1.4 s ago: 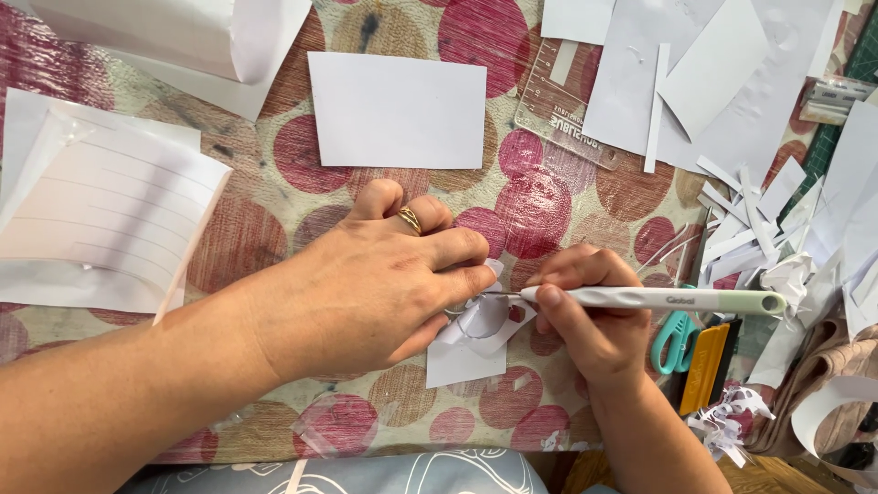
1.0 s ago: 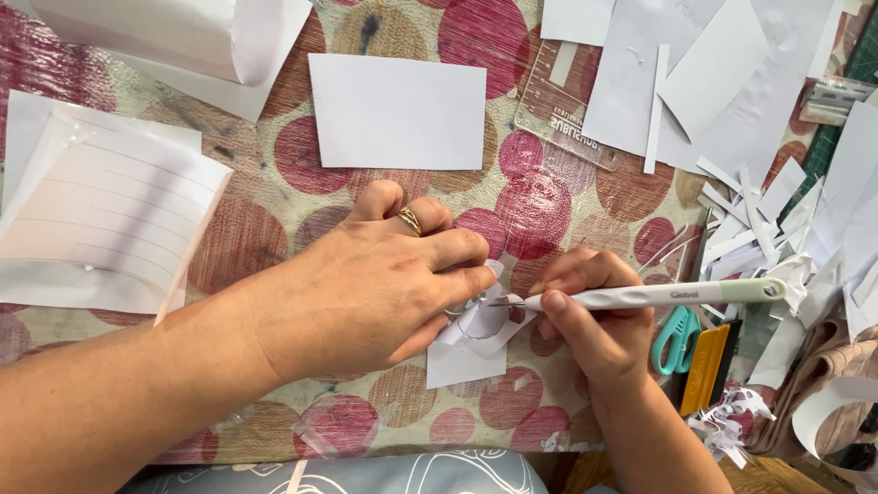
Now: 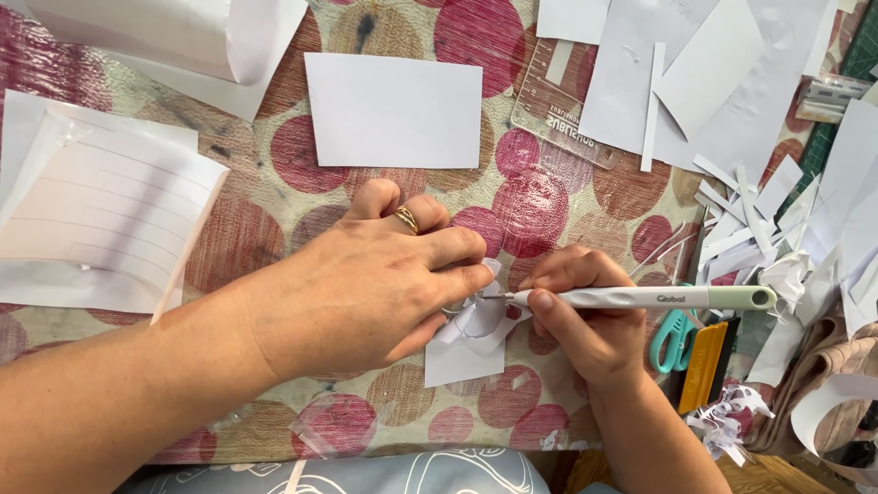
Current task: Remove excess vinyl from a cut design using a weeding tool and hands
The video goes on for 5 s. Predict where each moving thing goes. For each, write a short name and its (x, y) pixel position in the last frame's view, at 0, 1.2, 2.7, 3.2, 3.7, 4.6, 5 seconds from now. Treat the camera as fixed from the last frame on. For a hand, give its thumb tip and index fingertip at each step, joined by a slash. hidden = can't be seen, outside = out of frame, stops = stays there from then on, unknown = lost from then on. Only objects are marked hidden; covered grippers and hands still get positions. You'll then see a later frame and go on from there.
white and green weeding pen: (635, 298) (653, 297) (666, 288) (667, 288) (665, 288) (660, 294) (661, 297)
right hand: (533, 295)/(548, 298) (555, 289)/(566, 294) (571, 280)/(582, 285) (573, 279)/(583, 284) (570, 279)/(581, 284) (563, 287)/(573, 289) (558, 285)/(569, 292)

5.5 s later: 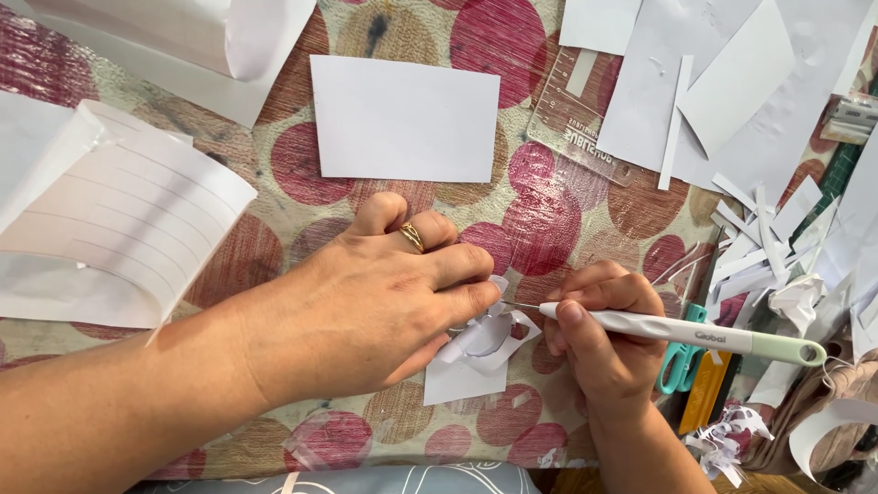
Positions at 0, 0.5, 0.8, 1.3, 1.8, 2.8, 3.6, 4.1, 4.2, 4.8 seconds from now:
white and green weeding pen: (672, 329) (668, 327) (668, 327) (668, 326) (667, 325) (663, 319) (663, 317) (676, 315) (680, 326) (542, 391)
right hand: (567, 305)/(577, 310) (563, 305)/(576, 309) (563, 305)/(576, 309) (564, 301)/(576, 309) (562, 303)/(574, 309) (557, 301)/(572, 309) (558, 300)/(573, 310) (579, 308)/(587, 314) (578, 311)/(583, 314) (496, 308)/(507, 287)

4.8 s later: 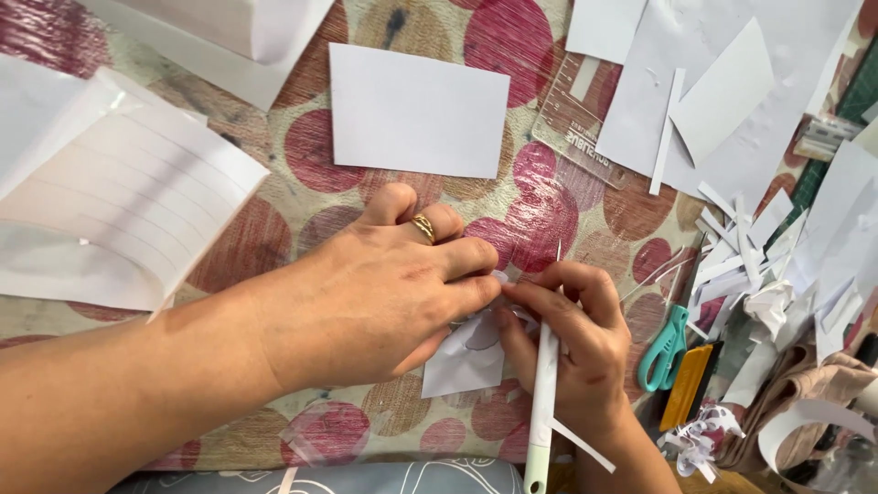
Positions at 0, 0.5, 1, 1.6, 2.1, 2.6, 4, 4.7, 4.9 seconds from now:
white and green weeding pen: (545, 384) (538, 387) (543, 382) (539, 382) (536, 385) (534, 382) (534, 388) (558, 394) (587, 393)
left hand: (448, 332)/(494, 283) (452, 324)/(490, 290) (449, 321)/(486, 294) (448, 319)/(482, 291) (448, 318)/(478, 295) (448, 317)/(478, 296) (449, 317)/(486, 289) (454, 318)/(489, 284) (439, 327)/(494, 285)
right hand: (500, 303)/(513, 283) (498, 305)/(506, 298) (499, 305)/(511, 293) (494, 307)/(515, 295) (503, 309)/(500, 301) (499, 304)/(510, 297) (509, 311)/(516, 300) (523, 329)/(526, 328) (542, 315)/(554, 315)

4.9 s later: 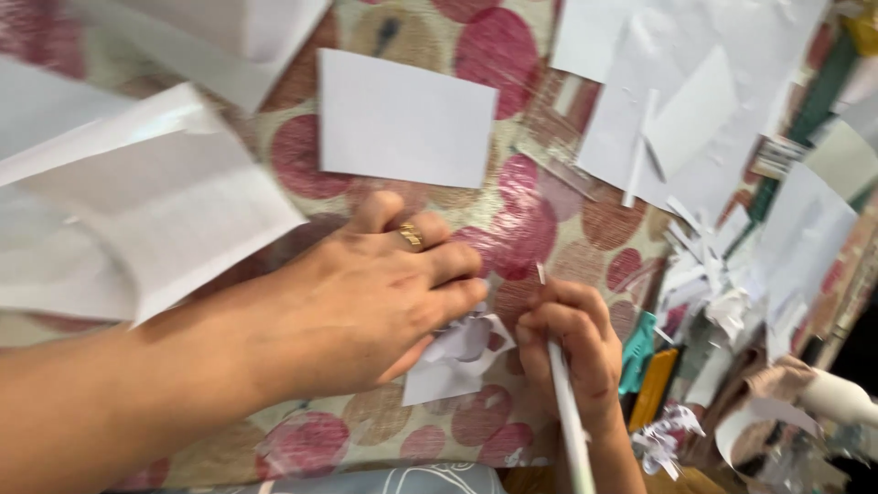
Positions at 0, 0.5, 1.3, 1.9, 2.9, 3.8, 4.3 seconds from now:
white and green weeding pen: (565, 398) (559, 410) (556, 410) (525, 403) (565, 420) (500, 431) (503, 438)
left hand: (423, 334)/(477, 292) (427, 344)/(484, 287) (430, 345)/(477, 289) (438, 325)/(473, 292) (424, 342)/(477, 294) (440, 341)/(479, 292) (437, 340)/(474, 293)
right hand: (523, 322)/(535, 322) (507, 327)/(509, 303) (495, 349)/(496, 337) (475, 323)/(481, 312) (514, 360)/(511, 363) (455, 355)/(457, 350) (471, 365)/(464, 363)

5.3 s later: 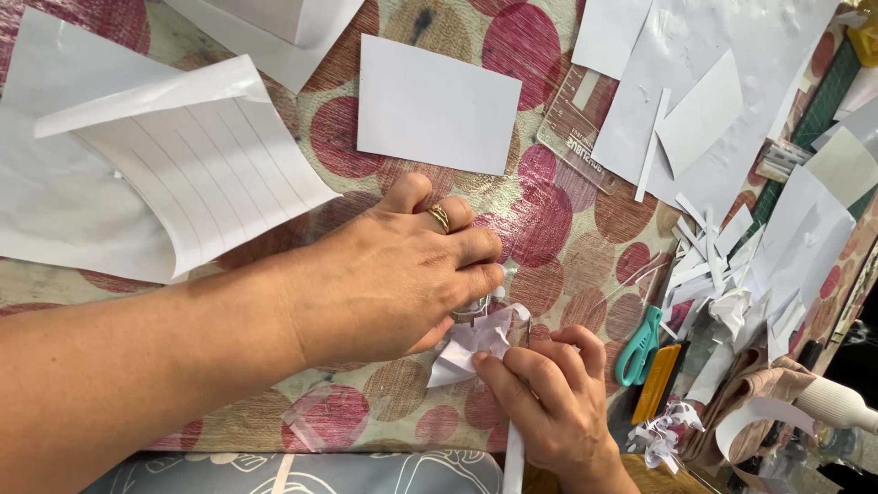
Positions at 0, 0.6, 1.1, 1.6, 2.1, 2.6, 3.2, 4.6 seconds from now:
white and green weeding pen: (517, 436) (517, 442) (538, 440) (531, 399) (530, 402) (528, 413) (525, 423) (525, 429)
left hand: (444, 322)/(489, 276) (440, 333)/(493, 277) (446, 326)/(492, 277) (467, 336)/(517, 283) (449, 337)/(502, 294) stops
right hand: (502, 369)/(478, 356) (502, 373)/(483, 363) (486, 405)/(502, 359) (504, 328)/(511, 311) (505, 341)/(505, 323) (507, 354)/(506, 335) (507, 359)/(504, 344) (507, 364)/(505, 359)

